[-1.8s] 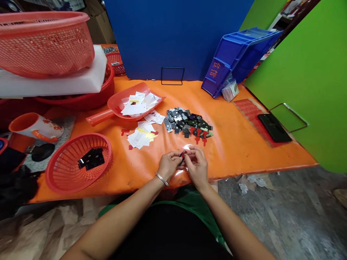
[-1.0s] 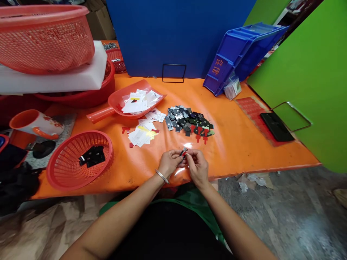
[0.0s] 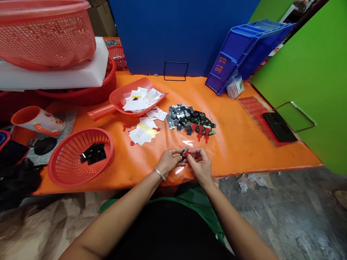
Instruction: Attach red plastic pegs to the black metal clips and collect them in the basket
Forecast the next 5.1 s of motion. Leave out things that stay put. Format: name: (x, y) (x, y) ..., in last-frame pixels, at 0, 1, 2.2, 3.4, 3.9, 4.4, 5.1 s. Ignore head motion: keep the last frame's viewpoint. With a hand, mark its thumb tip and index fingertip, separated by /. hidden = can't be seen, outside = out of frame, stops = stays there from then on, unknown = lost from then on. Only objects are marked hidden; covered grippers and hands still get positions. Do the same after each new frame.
left hand: (183, 157)/(186, 153) (184, 157)/(186, 153) (187, 155)/(186, 153) (187, 156)/(187, 154) (192, 155)/(190, 153) unknown
right hand: (187, 154)/(191, 153) (187, 153)/(190, 153) (190, 150)/(190, 152) (191, 147)/(191, 147) (193, 143)/(191, 150) (181, 136)/(178, 139) (168, 139)/(167, 142)

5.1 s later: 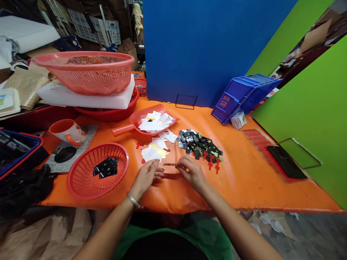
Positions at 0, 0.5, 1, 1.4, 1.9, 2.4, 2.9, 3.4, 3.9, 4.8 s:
black metal clip: (170, 165) (168, 174) (167, 176) (172, 168) (203, 159) (202, 159) (204, 162) (191, 176) stops
red plastic peg: (210, 165) (210, 165) (210, 165) (211, 164) (211, 163) (212, 164) (221, 164) (199, 177) (196, 177) (194, 177)
left hand: (159, 162)/(162, 163) (166, 174)/(167, 175) (167, 176)/(167, 177) (172, 170)/(171, 170) (205, 160)/(202, 161) (203, 159)/(201, 160) (205, 161)/(203, 161) (191, 184)/(193, 178) (191, 184)/(193, 178) (193, 180)/(192, 179)
right hand: (180, 162)/(178, 165) (176, 177)/(170, 172) (174, 178)/(168, 174) (210, 167)/(207, 167) (213, 166)/(211, 167) (214, 166)/(212, 166) (219, 165)/(223, 166) (197, 178)/(200, 178) (193, 178)/(197, 178) (196, 178)/(196, 179)

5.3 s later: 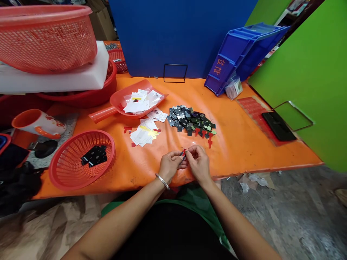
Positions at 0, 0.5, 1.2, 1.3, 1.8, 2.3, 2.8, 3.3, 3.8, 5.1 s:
black metal clip: (183, 153) (183, 153) (103, 137) hidden hidden hidden hidden hidden hidden hidden
red plastic peg: (185, 151) (184, 151) (106, 134) hidden hidden hidden hidden hidden hidden hidden
black metal clip: hidden hidden hidden hidden hidden (168, 132) (162, 147) (183, 140) (203, 133) (187, 154)
red plastic peg: (210, 142) (210, 142) (210, 142) (210, 142) (210, 142) (210, 142) (210, 142) (211, 143) (211, 142) (191, 158)
left hand: (185, 156)/(184, 155) (186, 156)/(185, 155) (100, 142)/(103, 137) (87, 146)/(89, 142) (146, 157)/(150, 155) (155, 153)/(155, 149) (160, 150)/(163, 149) (183, 141)/(182, 142) (206, 134)/(204, 135) (187, 161)/(189, 157)
right hand: (187, 150)/(189, 153) (186, 150)/(187, 150) (172, 140)/(171, 142) (169, 139)/(167, 141) (170, 123)/(172, 123) (172, 133)/(172, 140) (186, 152)/(182, 152) (215, 143)/(212, 144) (215, 142)/(211, 144) (192, 156)/(196, 156)

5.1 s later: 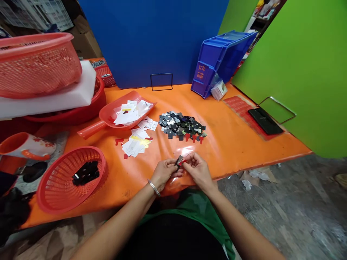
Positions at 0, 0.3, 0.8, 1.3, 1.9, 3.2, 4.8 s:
right hand: (183, 162)/(186, 161) (181, 162)/(184, 162) (180, 162)/(184, 162) (180, 162)/(183, 162) (183, 158)/(183, 160) (178, 160)/(182, 156) (182, 148)/(182, 150)

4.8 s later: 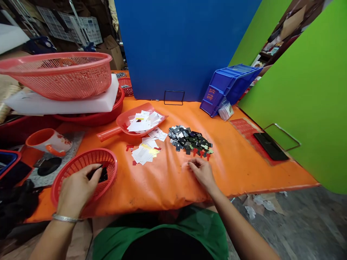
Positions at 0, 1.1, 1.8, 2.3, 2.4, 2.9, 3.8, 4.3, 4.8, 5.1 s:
black metal clip: hidden hidden hidden hidden hidden hidden (165, 171) (180, 174) stops
red plastic peg: hidden hidden (223, 154) (197, 164) (194, 164) (192, 166) (190, 167) (188, 173) (193, 172) (188, 177)
right hand: (190, 162)/(189, 164) (211, 155)/(207, 154) (223, 154)/(225, 155) (197, 163)/(201, 164) (195, 163)/(198, 165) (192, 165)/(196, 166) (190, 166)/(194, 168) (189, 172)/(192, 173) (195, 171)/(200, 172) (190, 175)/(194, 175)

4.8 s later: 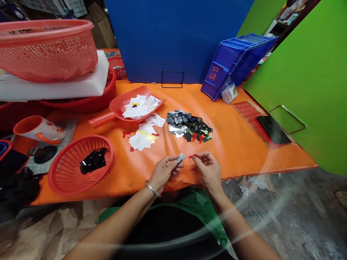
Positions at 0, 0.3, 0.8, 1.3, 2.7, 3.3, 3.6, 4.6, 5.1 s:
red plastic peg: (192, 157) (186, 161) (182, 164) (182, 164) (182, 163) (182, 161) (182, 160) (183, 156) (185, 158)
left hand: (178, 161)/(179, 160) (182, 167)/(180, 162) (181, 167)/(183, 164) (182, 167)/(183, 163) (182, 165)/(183, 164) (183, 165)/(183, 163) (183, 164)/(183, 163) (183, 163)/(184, 161) (187, 165)/(186, 163)
right hand: (194, 155)/(198, 156) (189, 159)/(192, 160) (183, 163)/(187, 163) (183, 163)/(186, 164) (182, 163)/(185, 163) (186, 161)/(186, 162) (185, 159)/(186, 161) (184, 158)/(190, 150) (185, 156)/(185, 163)

